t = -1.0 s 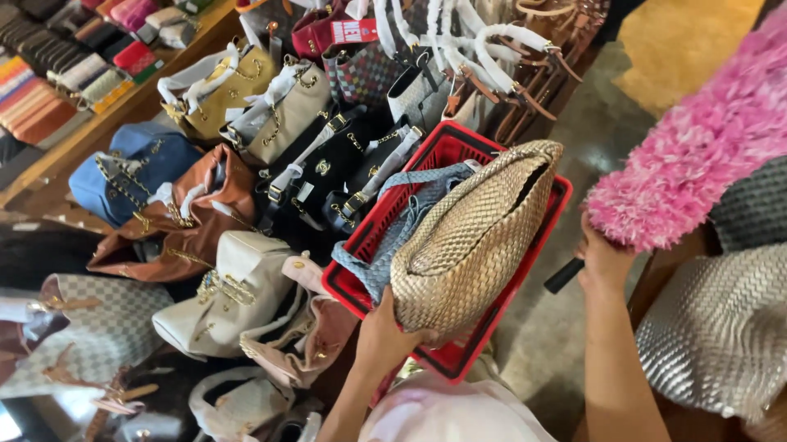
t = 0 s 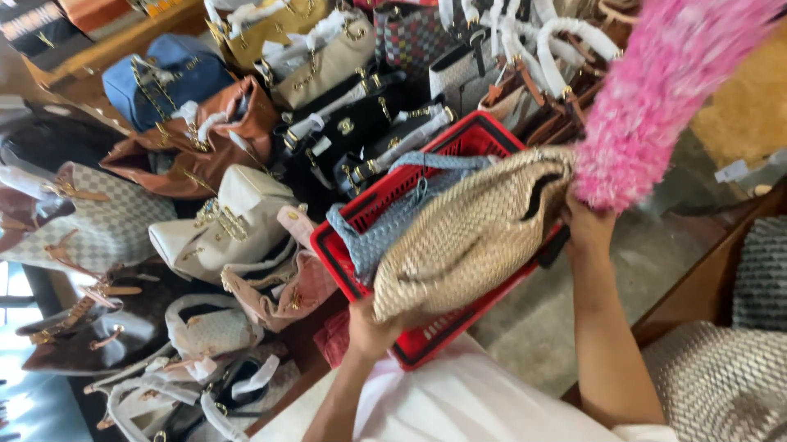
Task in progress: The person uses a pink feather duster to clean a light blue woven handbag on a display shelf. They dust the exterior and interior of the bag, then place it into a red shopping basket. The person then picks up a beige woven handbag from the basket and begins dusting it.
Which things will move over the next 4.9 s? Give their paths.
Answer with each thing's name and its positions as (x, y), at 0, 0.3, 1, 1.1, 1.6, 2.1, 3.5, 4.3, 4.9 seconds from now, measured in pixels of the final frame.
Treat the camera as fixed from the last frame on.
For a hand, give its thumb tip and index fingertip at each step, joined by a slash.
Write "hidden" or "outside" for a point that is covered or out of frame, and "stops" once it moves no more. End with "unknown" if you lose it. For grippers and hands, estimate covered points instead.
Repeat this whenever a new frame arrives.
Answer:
beige woven handbag: (473, 236) (459, 234) (523, 337) (536, 370) outside outside outside outside outside
pink feather duster: (652, 98) (688, 121) outside outside outside outside outside outside outside
left hand: (399, 313)/(396, 309) (359, 290)/(361, 297) (384, 274)/(371, 258) (408, 288)/(396, 268) outside/(586, 424) outside outside outside outside
right hand: (569, 185)/(583, 185) (586, 165)/(607, 171) (729, 427)/outside outside outside outside outside outside outside

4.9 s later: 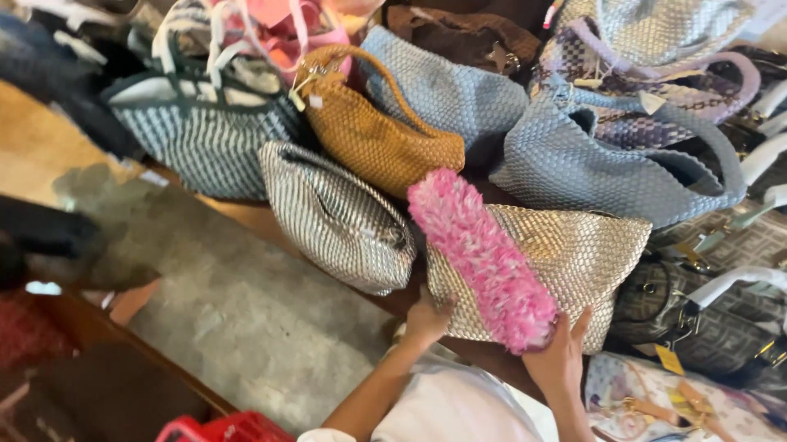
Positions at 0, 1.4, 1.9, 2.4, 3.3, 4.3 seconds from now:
beige woven handbag: (535, 273) (545, 273) (536, 280) (538, 279) (542, 270) (550, 276)
pink feather duster: (483, 264) (483, 233) (461, 249) (451, 267) (509, 251) (452, 275)
left hand: (455, 294)/(431, 287) (456, 296)/(431, 277) (439, 292)/(424, 276) (438, 296)/(423, 270) (450, 297)/(425, 270) (441, 295)/(434, 285)
right hand: (516, 344)/(556, 313) (479, 325)/(481, 338) (445, 333)/(447, 346) (442, 349)/(450, 362) (483, 344)/(490, 358) (460, 355)/(469, 366)

